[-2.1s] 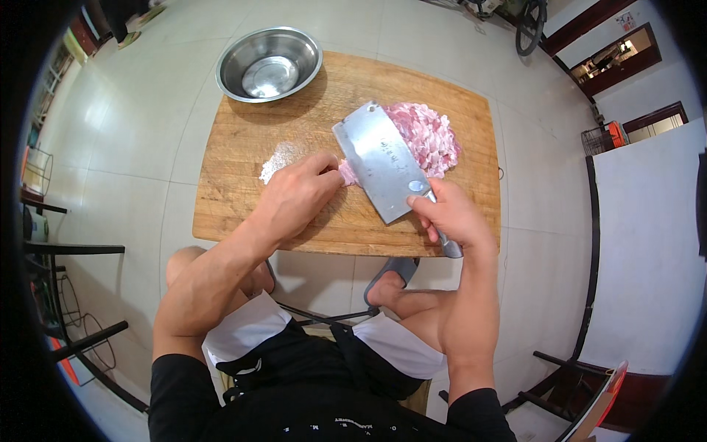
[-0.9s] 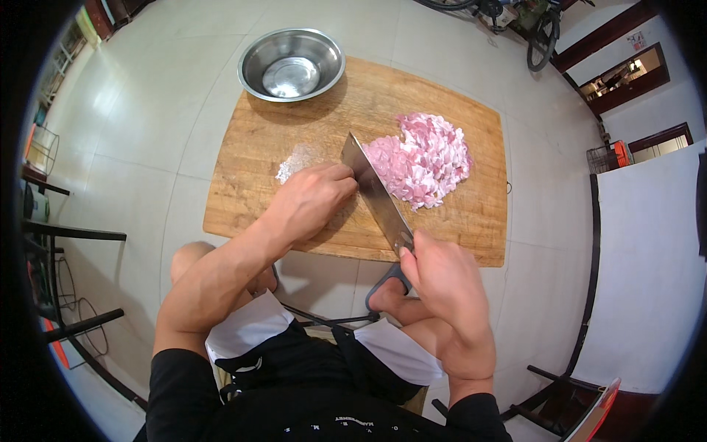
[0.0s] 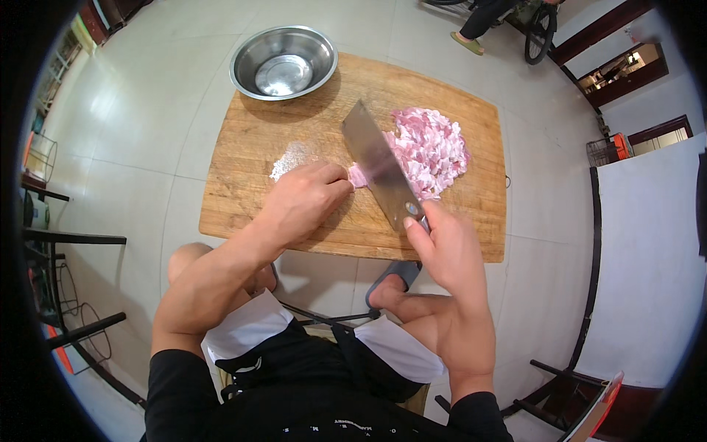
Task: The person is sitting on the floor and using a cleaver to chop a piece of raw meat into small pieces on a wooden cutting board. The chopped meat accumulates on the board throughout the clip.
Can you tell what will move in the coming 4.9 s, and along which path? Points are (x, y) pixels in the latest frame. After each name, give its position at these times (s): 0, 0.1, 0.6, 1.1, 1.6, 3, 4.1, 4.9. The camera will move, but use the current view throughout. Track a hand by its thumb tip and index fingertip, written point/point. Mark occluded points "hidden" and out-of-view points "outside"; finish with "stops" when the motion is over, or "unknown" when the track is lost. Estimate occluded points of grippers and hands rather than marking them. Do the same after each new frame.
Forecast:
steel meat cleaver: (383, 169) (376, 182) (368, 184) (377, 157) (393, 170) (372, 203) (366, 161) (417, 167)
piece of raw meat: (353, 176) (351, 182) (340, 181) (329, 181) (317, 181) (342, 190) (320, 184) (353, 179)
left hand: (340, 197)/(345, 189) (341, 197)/(345, 189) (340, 196)/(343, 190) (347, 188)/(352, 182) (326, 172)/(322, 161) (337, 202)/(333, 195) (308, 186)/(313, 179) (346, 182)/(352, 170)
right hand: (408, 221)/(418, 224) (405, 232)/(418, 235) (398, 231)/(411, 238) (404, 189)/(406, 197) (417, 218)/(425, 220) (411, 260)/(424, 264) (393, 199)/(398, 206) (441, 215)/(446, 224)

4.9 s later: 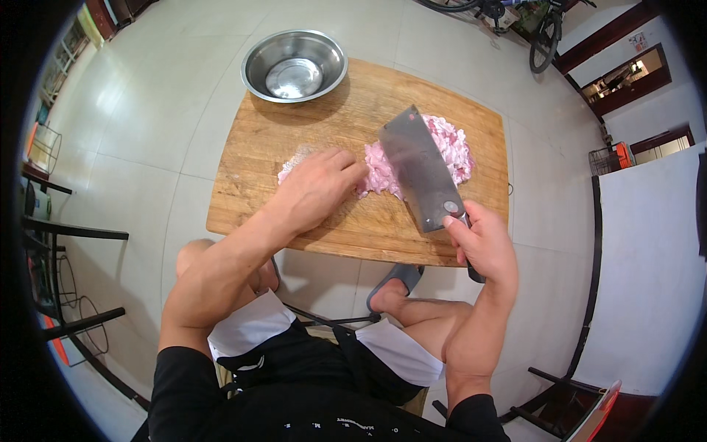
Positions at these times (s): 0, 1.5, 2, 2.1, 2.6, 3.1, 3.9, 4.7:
steel meat cleaver: (422, 172) (368, 156) (401, 174) (385, 187) (373, 192) (365, 162) (385, 196) (354, 159)
piece of raw meat: (359, 182) (357, 183) (354, 186) (353, 187) (350, 190) (347, 189) (345, 185) hidden
left hand: (352, 186)/(358, 174) (347, 196)/(349, 193) (337, 202)/(343, 192) stops
right hand: (444, 219)/(449, 228) (390, 198)/(402, 203) (429, 225)/(438, 228) (419, 236)/(432, 240) (405, 244)/(418, 251) (391, 200)/(399, 208) (422, 245)/(435, 248) (384, 195)/(396, 200)

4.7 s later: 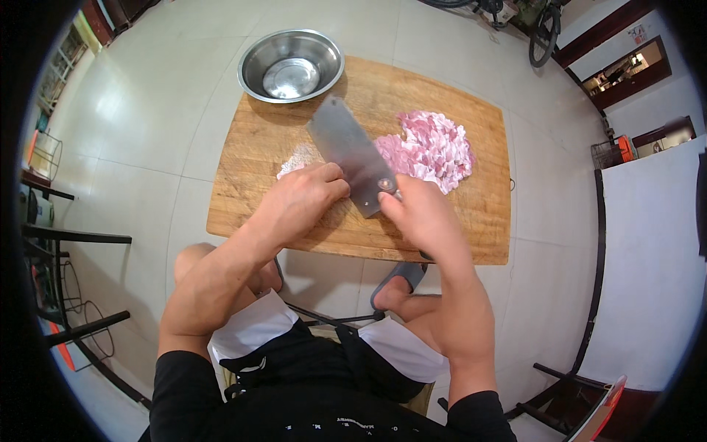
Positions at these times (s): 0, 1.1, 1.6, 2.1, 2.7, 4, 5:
steel meat cleaver: (352, 158) (368, 190) (365, 163) (385, 177) (376, 196) (399, 170) (345, 162)
left hand: (334, 200)/(342, 193) (332, 196)/(336, 193) (333, 197)/(341, 189) (325, 192)/(335, 180) (330, 200)/(339, 190) (328, 184)/(334, 176) (335, 193)/(334, 189)
right hand: (384, 194)/(395, 199) (407, 238)/(420, 248) (394, 200)/(401, 204) (416, 222)/(431, 228) (411, 244)/(429, 249) (427, 216)/(440, 223) (381, 210)/(394, 217)

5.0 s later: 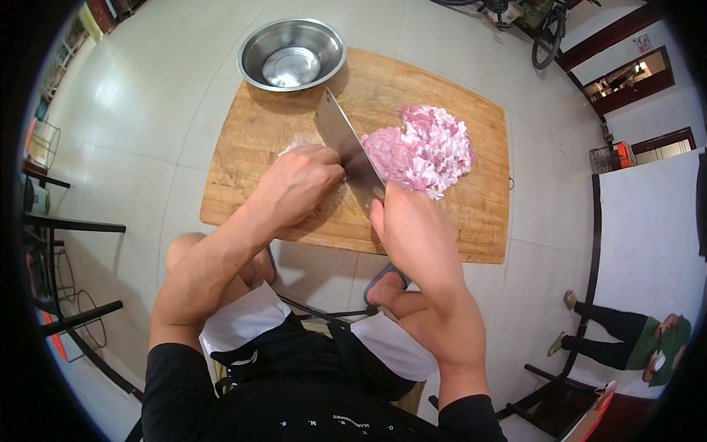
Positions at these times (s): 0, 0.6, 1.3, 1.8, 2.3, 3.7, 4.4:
steel meat cleaver: (349, 152) (420, 162) (367, 174) (389, 165) (370, 184) (365, 184) (327, 147)
piece of raw meat: hidden hidden (308, 168) (331, 170) (336, 182) (343, 187) hidden
left hand: (337, 184)/(337, 180) (356, 173)/(358, 166) (300, 175)/(306, 163) (333, 176)/(334, 157) (337, 191)/(337, 182) (334, 197)/(339, 188) (331, 206)/(337, 198)
right hand: (384, 203)/(396, 211) (443, 197)/(446, 206) (398, 217)/(405, 223) (413, 208)/(419, 215) (401, 236)/(415, 243) (402, 235)/(416, 242) (368, 197)/(380, 203)

